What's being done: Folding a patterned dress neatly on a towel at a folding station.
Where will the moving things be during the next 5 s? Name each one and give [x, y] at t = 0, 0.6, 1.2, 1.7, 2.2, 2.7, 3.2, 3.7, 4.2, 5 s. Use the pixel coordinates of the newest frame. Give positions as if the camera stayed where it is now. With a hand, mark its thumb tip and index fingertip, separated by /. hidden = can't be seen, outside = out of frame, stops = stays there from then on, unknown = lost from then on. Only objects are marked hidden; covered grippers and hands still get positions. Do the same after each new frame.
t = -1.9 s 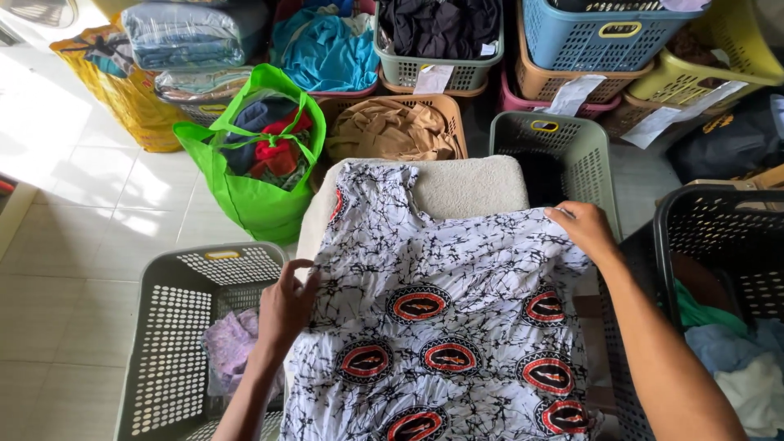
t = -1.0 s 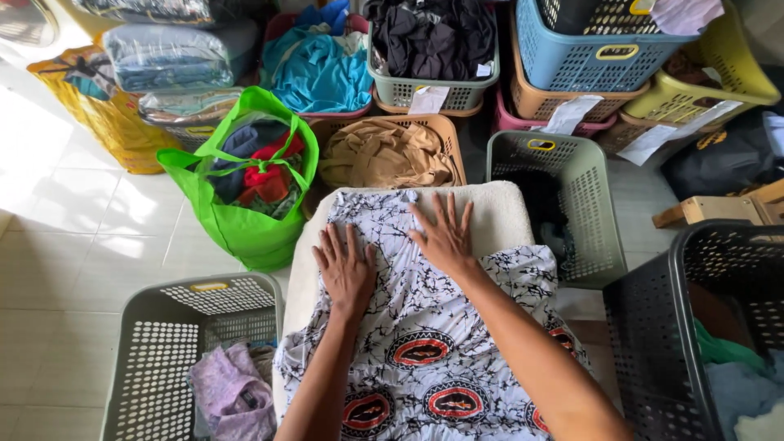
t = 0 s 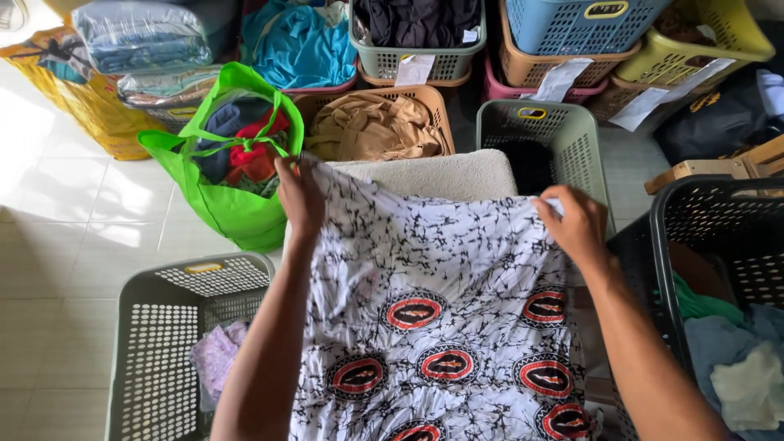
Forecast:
white dress with black crackle and red oval pattern: [435, 328] [433, 318] [429, 322] [433, 355] [432, 355] [434, 338] [427, 313] [428, 325] [428, 331] [434, 331]
left hand: [305, 161]/[299, 160] [331, 144]/[316, 114] [293, 168]/[301, 137] [311, 247]/[304, 230] [315, 252]/[313, 247] [246, 202]/[240, 190] [319, 216]/[291, 197] [302, 251]/[289, 238] [257, 263]/[257, 251] [317, 218]/[306, 233]
right hand: [533, 200]/[543, 196] [520, 210]/[514, 200] [535, 220]/[532, 214] [528, 249]/[531, 250] [549, 265]/[557, 260] [595, 213]/[606, 206] [524, 228]/[526, 199] [543, 214]/[539, 207] [569, 212]/[575, 204] [540, 227]/[536, 224]

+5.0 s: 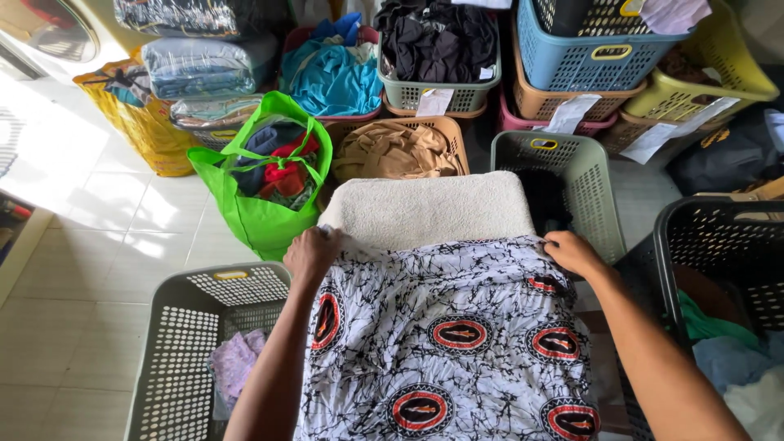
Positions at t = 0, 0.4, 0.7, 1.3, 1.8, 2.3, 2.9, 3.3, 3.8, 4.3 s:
white dress with black crackle and red oval pattern: [443, 343] [448, 320] [449, 317] [446, 317] [439, 322] [433, 324] stops
left hand: [337, 229]/[325, 243] [305, 220]/[299, 216] [335, 226]/[306, 210] [407, 259]/[381, 230] [389, 236]/[371, 217] [323, 222]/[294, 216] [313, 228]/[305, 214] [354, 301]/[361, 276] [358, 370]/[340, 303] [336, 355]/[348, 332]
right hand: [547, 247]/[543, 244] [594, 209]/[596, 216] [563, 211]/[569, 206] [449, 241]/[458, 219] [444, 237]/[444, 217] [477, 236]/[488, 215] [487, 238]/[500, 216] [402, 322]/[389, 312] [405, 336]/[396, 329] [421, 312]/[416, 319]

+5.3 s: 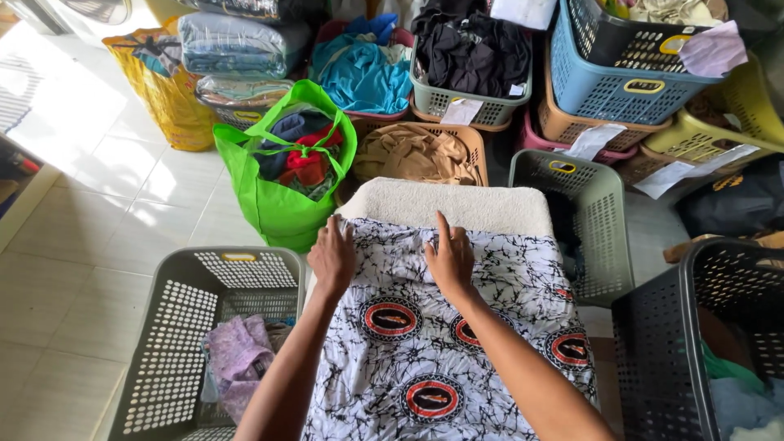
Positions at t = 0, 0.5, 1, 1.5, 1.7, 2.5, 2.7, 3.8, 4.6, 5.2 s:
white dress with black crackle and red oval pattern: [451, 333] [450, 337] [455, 336] [453, 342] [454, 341] [447, 343] [450, 343] [449, 348] [451, 337] [447, 292]
left hand: [347, 229]/[340, 218] [397, 264]/[381, 237] [407, 267]/[385, 233] [415, 269]/[386, 230] [415, 270]/[385, 230] [418, 277]/[401, 247] [437, 312]/[428, 261] outside [280, 435]/[282, 413] [322, 223]/[309, 184]
right hand: [432, 241]/[434, 216] [409, 273]/[411, 244] [404, 261]/[406, 238] [522, 262]/[546, 240] [533, 261]/[554, 254] [519, 280]/[527, 262] [455, 318]/[463, 272] outside [608, 435]/[598, 427] [583, 269]/[578, 267]

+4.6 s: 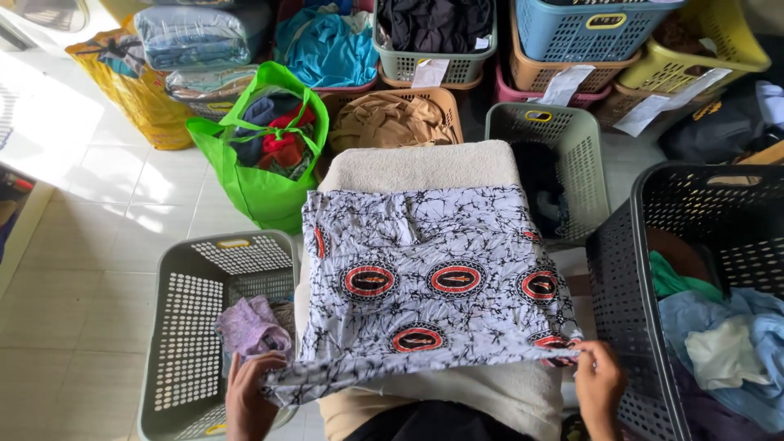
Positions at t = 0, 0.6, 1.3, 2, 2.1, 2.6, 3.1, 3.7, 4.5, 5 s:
white dress with black crackle and red oval pattern: [435, 284] [429, 244] [429, 244] [432, 244] [433, 244] [436, 243] [433, 244] [433, 241] [422, 240] [423, 243]
left hand: [285, 386]/[283, 366] [302, 191]/[284, 155] [312, 279]/[299, 267] [384, 248]/[355, 223] [387, 249]/[351, 225] [378, 246]/[348, 227] [350, 226]/[341, 202] [349, 208]/[334, 189] [370, 223]/[355, 199] [351, 226]/[315, 204]
right hand: [587, 355]/[578, 349] [558, 208]/[554, 208] [553, 209]/[564, 218] [421, 249]/[428, 224] [452, 237]/[462, 215] [343, 199]/[360, 184] [377, 175]/[374, 169] [375, 183]/[384, 181] [422, 231]/[419, 205] [518, 211]/[531, 206]

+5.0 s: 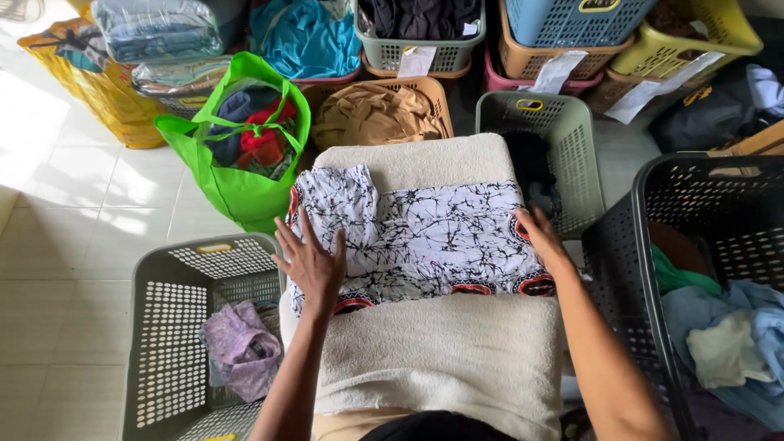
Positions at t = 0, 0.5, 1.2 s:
left hand: [343, 228]/[304, 206] [337, 233]/[311, 214] [350, 416]/[351, 395]
right hand: [516, 206]/[529, 200] [510, 214]/[517, 210] [518, 221]/[513, 217]

